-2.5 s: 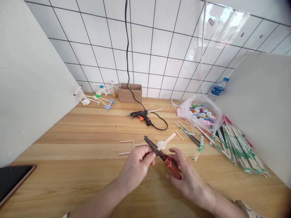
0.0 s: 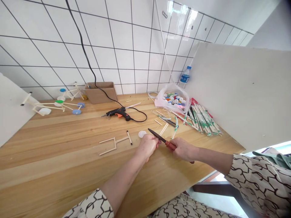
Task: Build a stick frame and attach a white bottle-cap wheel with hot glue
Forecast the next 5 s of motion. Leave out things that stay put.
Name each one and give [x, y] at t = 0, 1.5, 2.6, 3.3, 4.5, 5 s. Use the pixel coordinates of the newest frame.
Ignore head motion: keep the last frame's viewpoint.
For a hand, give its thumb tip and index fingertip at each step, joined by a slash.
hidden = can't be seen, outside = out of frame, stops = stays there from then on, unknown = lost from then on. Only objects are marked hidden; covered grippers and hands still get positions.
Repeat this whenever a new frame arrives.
red-handled pliers: [167, 144] [167, 144] [166, 144] [163, 142] [164, 143] [178, 135]
medium wooden stick: [163, 130] [162, 131] [162, 130] [159, 127] [160, 128] [156, 125]
thin wooden stick: [164, 130] [163, 131] [163, 131] [160, 128] [162, 129] [158, 125]
left hand: [159, 140]/[162, 144] [157, 140]/[161, 145] [158, 139]/[159, 145] [154, 137]/[157, 143] [154, 139]/[156, 144] [155, 134]/[155, 139]
right hand: [174, 156]/[174, 153] [170, 154]/[171, 154] [175, 159]/[171, 153] [171, 156]/[167, 150] [172, 157]/[169, 150] [176, 150]/[173, 141]

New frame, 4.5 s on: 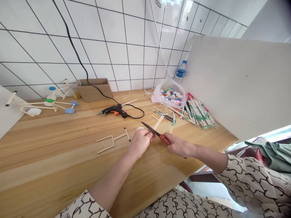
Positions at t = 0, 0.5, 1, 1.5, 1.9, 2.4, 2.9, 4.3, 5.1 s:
red-handled pliers: [162, 137] [175, 129] [160, 120] [166, 116] [165, 117] [160, 121] [152, 131] [149, 139] [151, 138]
medium wooden stick: [157, 123] [153, 120] [153, 127] [155, 133] [155, 133] [146, 120] [136, 114] [146, 126] [146, 125]
thin wooden stick: [159, 124] [155, 121] [154, 129] [148, 134] [149, 138] [140, 143] stops
left hand: [152, 134]/[154, 139] [152, 129]/[152, 134] [151, 136]/[151, 142] [143, 139]/[143, 147] [144, 138]/[146, 142] [143, 132]/[144, 136] [134, 125]/[136, 129] [140, 136]/[140, 145] [141, 135]/[140, 144]
right hand: [169, 150]/[167, 144] [174, 143]/[170, 135] [152, 129]/[155, 128] [158, 123]/[161, 120] [157, 125]/[160, 122] [155, 126]/[154, 124] [156, 145]/[144, 135] [159, 153]/[146, 148] [158, 150]/[155, 148]

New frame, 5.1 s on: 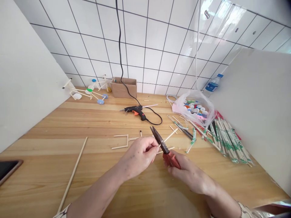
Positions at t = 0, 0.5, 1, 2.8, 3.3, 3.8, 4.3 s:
red-handled pliers: [167, 153] [179, 172] [181, 180] [192, 182] [186, 175] [180, 170] [177, 169]
medium wooden stick: [167, 138] [177, 156] [176, 162] [152, 147] [154, 152] [158, 156] [158, 157]
thin wooden stick: [157, 153] [157, 153] [157, 153] [164, 144] [169, 149] [169, 156] [168, 158]
left hand: [159, 148]/[156, 158] [169, 163]/[167, 173] [165, 169]/[165, 178] [155, 149]/[154, 154] [161, 154]/[160, 160] [162, 162]/[160, 168] [162, 161]/[160, 168]
right hand: [172, 171]/[170, 167] [191, 195]/[188, 187] [194, 208]/[190, 201] [205, 214]/[195, 206] [195, 203]/[185, 191] [189, 197]/[184, 187] [185, 192]/[180, 185]

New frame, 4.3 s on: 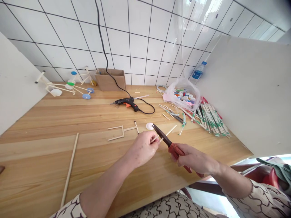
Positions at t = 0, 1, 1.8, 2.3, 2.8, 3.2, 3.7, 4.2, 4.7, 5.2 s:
red-handled pliers: [172, 147] [171, 147] [169, 147] [181, 136] [180, 129] [179, 126] stops
medium wooden stick: [154, 140] [155, 144] [154, 143] [147, 138] [154, 137] [155, 136] [155, 130] [156, 132] stops
thin wooden stick: [163, 139] [162, 139] [153, 134] [147, 131] [152, 135] [152, 135] [149, 131] [150, 131] stops
left hand: [158, 142]/[157, 148] [156, 146]/[154, 149] [154, 145]/[153, 148] [152, 133]/[151, 137] [153, 137]/[150, 143] [153, 136]/[151, 141] [155, 131]/[154, 136] [157, 132]/[156, 137] stops
right hand: [180, 163]/[175, 159] [182, 162]/[175, 158] [180, 161]/[174, 157] [183, 148]/[180, 145] [177, 132]/[182, 130] [161, 131]/[165, 134] [161, 133]/[161, 134] [155, 134]/[159, 135] [157, 131]/[160, 135] [157, 132]/[160, 136]

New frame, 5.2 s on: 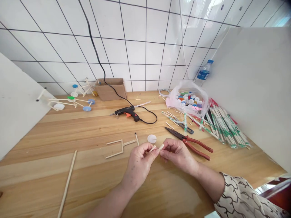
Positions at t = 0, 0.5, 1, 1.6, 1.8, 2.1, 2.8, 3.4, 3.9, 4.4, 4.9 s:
thin wooden stick: [152, 149] [149, 150] [146, 152] [135, 165] [130, 171] [124, 178] stops
left hand: [160, 149]/[156, 158] [159, 149]/[156, 157] [157, 146]/[156, 155] [149, 148]/[153, 149] [160, 149]/[163, 154] [163, 152]/[164, 163] [162, 152]/[159, 165] [161, 153]/[158, 166] [161, 152]/[158, 164] stops
right hand: [158, 152]/[163, 154] [159, 151]/[160, 154] [162, 145]/[164, 149] [170, 136]/[172, 140] [169, 138]/[171, 141] [169, 142]/[170, 145] [171, 139]/[168, 143] [172, 141]/[170, 145] stops

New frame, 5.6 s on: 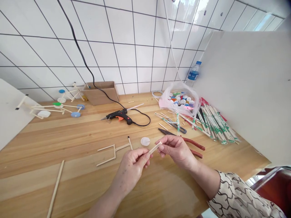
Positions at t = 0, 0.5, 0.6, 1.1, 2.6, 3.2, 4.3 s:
medium wooden stick: [153, 150] [153, 152] [153, 153] [154, 140] [147, 141] [144, 148] [153, 156]
short wooden stick piece: [156, 147] [155, 150] [155, 151] [160, 138] [149, 150] [146, 157] [151, 166]
left hand: [152, 153]/[149, 166] [152, 154]/[150, 167] [153, 154]/[151, 167] [149, 151]/[142, 139] [151, 148]/[152, 152] [147, 147]/[151, 148] [158, 154]/[160, 164]
right hand: [159, 147]/[157, 145] [158, 145]/[161, 149] [158, 144]/[161, 148] [170, 132]/[170, 134] [149, 157]/[151, 168] [144, 161]/[146, 174] [152, 154]/[155, 155]

